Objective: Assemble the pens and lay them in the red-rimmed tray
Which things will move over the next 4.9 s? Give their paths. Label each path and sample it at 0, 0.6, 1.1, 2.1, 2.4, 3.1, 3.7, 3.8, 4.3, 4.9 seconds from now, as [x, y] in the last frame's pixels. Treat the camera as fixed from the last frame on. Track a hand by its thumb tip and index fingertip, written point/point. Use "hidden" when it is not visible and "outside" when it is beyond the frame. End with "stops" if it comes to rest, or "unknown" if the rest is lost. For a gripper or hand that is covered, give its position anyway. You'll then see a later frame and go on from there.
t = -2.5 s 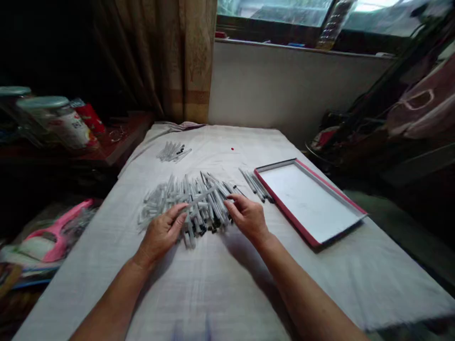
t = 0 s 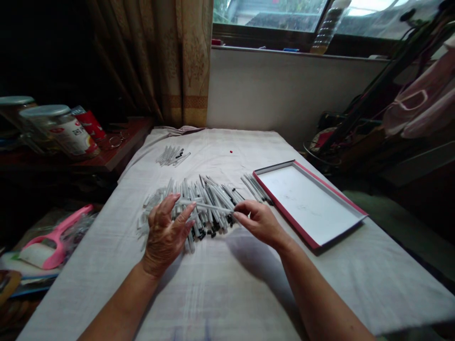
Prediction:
translucent grey pen: [208, 207] [209, 220] [211, 222] [211, 222] [211, 223] [210, 221] [202, 212] [202, 212] [204, 213] [185, 204]
left hand: [189, 219]/[194, 206] [194, 228]/[192, 227] [195, 229]/[194, 229] [196, 230]/[194, 230] [196, 230]/[195, 232] [196, 227]/[193, 229] [188, 221]/[186, 225] [188, 222]/[187, 224] [187, 223]/[186, 225] [172, 215]/[173, 213]
right hand: [236, 213]/[235, 215] [232, 219]/[229, 218] [232, 219]/[230, 221] [230, 219]/[228, 215] [230, 220]/[228, 218] [231, 217]/[231, 215] [237, 198]/[235, 200] [238, 197]/[236, 200] [233, 199]/[232, 206] [211, 211]/[208, 209]

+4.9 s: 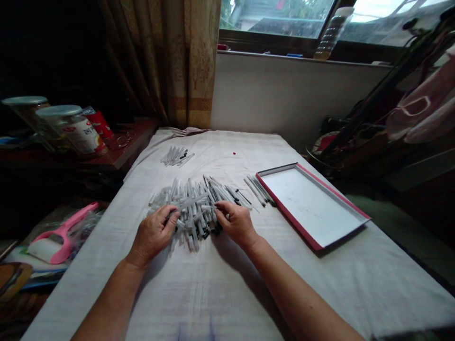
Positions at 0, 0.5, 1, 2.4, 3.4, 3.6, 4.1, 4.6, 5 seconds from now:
translucent grey pen: [190, 203] [205, 222] hidden hidden hidden hidden hidden hidden hidden
left hand: [178, 213]/[178, 212] [198, 229]/[192, 230] [184, 198]/[182, 199] [218, 234]/[214, 225] [220, 239]/[214, 234] [218, 238]/[214, 234] [218, 240]/[215, 235] [223, 243]/[217, 234] [218, 236]/[211, 237]
right hand: [215, 211]/[212, 209] [216, 215]/[222, 228] [242, 198]/[238, 196] [244, 220]/[241, 219] [247, 218]/[246, 221] [248, 221]/[243, 216] [246, 222]/[245, 223] [251, 220]/[250, 219] [257, 218]/[254, 214]

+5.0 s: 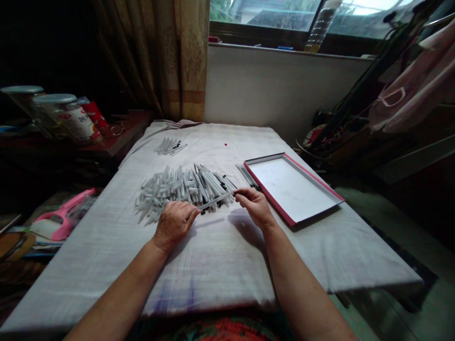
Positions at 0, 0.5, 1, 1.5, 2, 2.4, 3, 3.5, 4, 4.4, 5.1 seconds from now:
translucent grey pen: [215, 201] [213, 204] [204, 201] [183, 192] [200, 202] [203, 198] hidden hidden hidden hidden hidden
translucent grey pen: hidden hidden hidden hidden hidden hidden hidden hidden [241, 174] [202, 191] [203, 200]
left hand: [200, 211]/[196, 214] [199, 214]/[197, 211] [192, 209]/[190, 207] [173, 199]/[172, 197] [191, 208]/[189, 205] [188, 205]/[185, 214] [179, 178]/[177, 174] [172, 191]/[172, 183] [177, 197]/[179, 189] [187, 202]/[189, 189] [184, 205]/[184, 200]
right hand: [236, 196]/[235, 193] [233, 205]/[231, 203] [245, 188]/[244, 190] [218, 188]/[215, 188] [213, 184]/[216, 194] [227, 175]/[226, 181] [211, 190]/[209, 186] [246, 181]/[246, 178] [250, 181]/[251, 183] [219, 200]/[215, 199] [224, 196]/[225, 200]

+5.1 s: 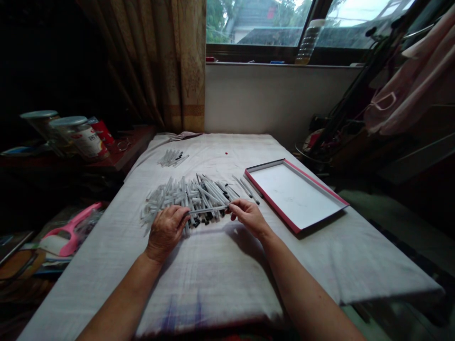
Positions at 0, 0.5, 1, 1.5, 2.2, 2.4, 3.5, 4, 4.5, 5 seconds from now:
translucent grey pen: [207, 210] [209, 211] [207, 213] [207, 211] [209, 211] [210, 212] [198, 208] [185, 201] [187, 197] [199, 212]
left hand: [188, 216]/[189, 211] [190, 218]/[190, 214] [186, 212]/[188, 212] [186, 215]/[186, 219] [189, 216]/[189, 216] [193, 219]/[193, 214] [182, 212]/[182, 222] [172, 207]/[173, 212] [172, 206]/[172, 207] [189, 217]/[186, 224]
right hand: [227, 206]/[228, 210] [228, 206]/[229, 209] [228, 209]/[229, 206] [226, 208]/[228, 207] [228, 205]/[229, 206] [228, 203]/[229, 208] [221, 200]/[218, 202] [239, 183]/[239, 185] [222, 197]/[221, 196] [210, 201]/[213, 208]

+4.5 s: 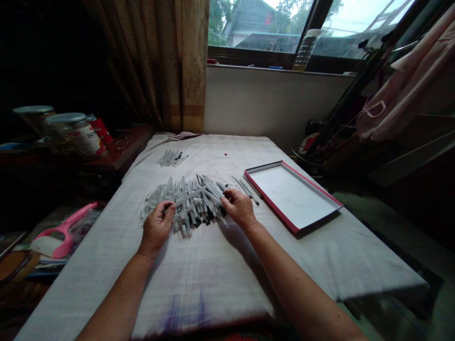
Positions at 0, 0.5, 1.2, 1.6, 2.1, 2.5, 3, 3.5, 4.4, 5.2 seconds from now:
translucent grey pen: [188, 197] [202, 212] hidden hidden hidden hidden hidden hidden hidden hidden
translucent grey pen: hidden hidden hidden [242, 187] [230, 185] [205, 210] [210, 213] [210, 214] [210, 214] [197, 205]
left hand: [174, 206]/[174, 207] [191, 216]/[187, 224] [187, 191]/[185, 186] [179, 202]/[179, 192] [185, 213]/[188, 201] [190, 217]/[189, 209] [195, 223]/[193, 221] [196, 223]/[193, 222] [196, 223]/[193, 222] [185, 217]/[184, 220]
right hand: [223, 197]/[222, 197] [213, 201]/[216, 208] [227, 193]/[225, 194] [254, 196]/[254, 194] [246, 198]/[243, 197] [223, 210]/[222, 211] [228, 210]/[227, 207] [228, 210]/[226, 206] [228, 209]/[227, 208] [218, 194]/[215, 193]

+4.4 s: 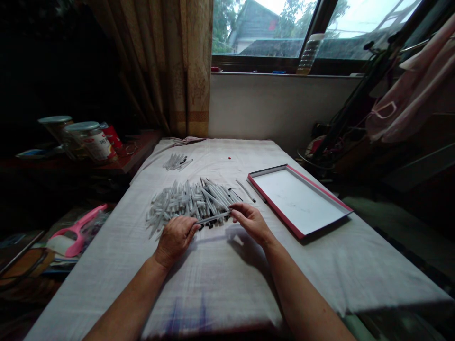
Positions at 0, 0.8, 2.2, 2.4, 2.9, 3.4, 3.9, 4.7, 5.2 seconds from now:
translucent grey pen: [213, 218] [200, 208] [195, 207] [202, 206] [213, 204] hidden hidden hidden hidden
translucent grey pen: [246, 190] [246, 190] [246, 190] [246, 190] [246, 190] [246, 190] [244, 189] [217, 214] [217, 215]
left hand: [199, 226]/[197, 225] [188, 220]/[188, 223] [184, 216]/[182, 214] [190, 220]/[189, 217] [189, 221]/[183, 237] [189, 192]/[189, 190] [182, 204]/[184, 197] [204, 223]/[204, 218] [203, 223]/[201, 224]
right hand: [230, 212]/[230, 212] [221, 198]/[218, 196] [231, 198]/[229, 199] [223, 198]/[222, 201] [234, 196]/[235, 199] [222, 198]/[220, 196] [254, 200]/[254, 201] [230, 208]/[233, 213] [232, 207]/[231, 210]

